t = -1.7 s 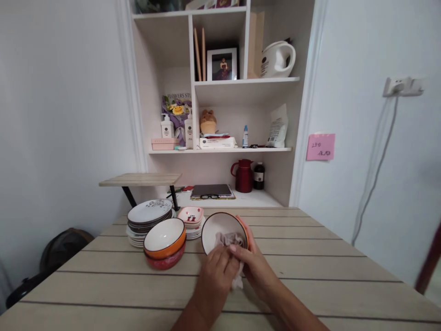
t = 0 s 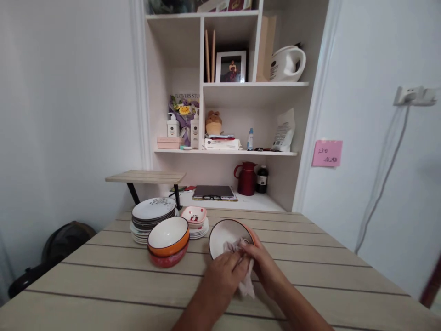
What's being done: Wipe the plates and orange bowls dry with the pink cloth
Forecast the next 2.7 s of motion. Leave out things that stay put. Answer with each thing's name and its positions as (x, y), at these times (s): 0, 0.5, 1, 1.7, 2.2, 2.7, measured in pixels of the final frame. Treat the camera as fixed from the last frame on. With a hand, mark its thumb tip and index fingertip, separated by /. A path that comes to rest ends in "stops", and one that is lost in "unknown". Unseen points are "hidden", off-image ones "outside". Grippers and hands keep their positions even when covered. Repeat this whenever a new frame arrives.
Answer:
orange bowl with white interior: (232, 243) (223, 240) (229, 243) (239, 248) (232, 239) (232, 239)
pink cloth: (241, 257) (231, 251) (237, 254) (237, 252) (234, 247) (237, 250)
left hand: (242, 269)/(248, 259) (233, 263)/(238, 256) (238, 267)/(243, 261) (238, 267)/(244, 260) (231, 262)/(239, 250) (235, 266)/(243, 253)
right hand: (243, 244)/(242, 223) (234, 253)/(232, 227) unknown

